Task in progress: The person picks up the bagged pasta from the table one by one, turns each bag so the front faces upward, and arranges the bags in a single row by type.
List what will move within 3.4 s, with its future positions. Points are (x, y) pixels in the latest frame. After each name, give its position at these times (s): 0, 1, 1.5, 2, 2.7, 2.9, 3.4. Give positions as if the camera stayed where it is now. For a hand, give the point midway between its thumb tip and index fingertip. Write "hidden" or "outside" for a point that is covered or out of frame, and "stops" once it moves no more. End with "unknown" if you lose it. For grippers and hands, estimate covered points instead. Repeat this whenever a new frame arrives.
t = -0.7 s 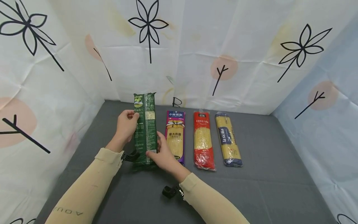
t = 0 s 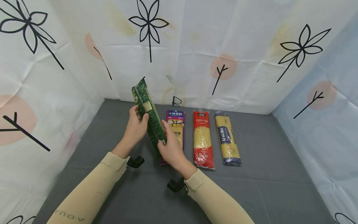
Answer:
green Olivoila pasta bag: (150, 118) (142, 116) (145, 123) (148, 131) (146, 139) (145, 140) (144, 136)
left hand: (141, 108) (137, 109) (137, 110) (144, 113) (144, 136) (141, 135) (139, 133)
right hand: (158, 130) (153, 137) (155, 141) (154, 148) (148, 151) (146, 152) (146, 149)

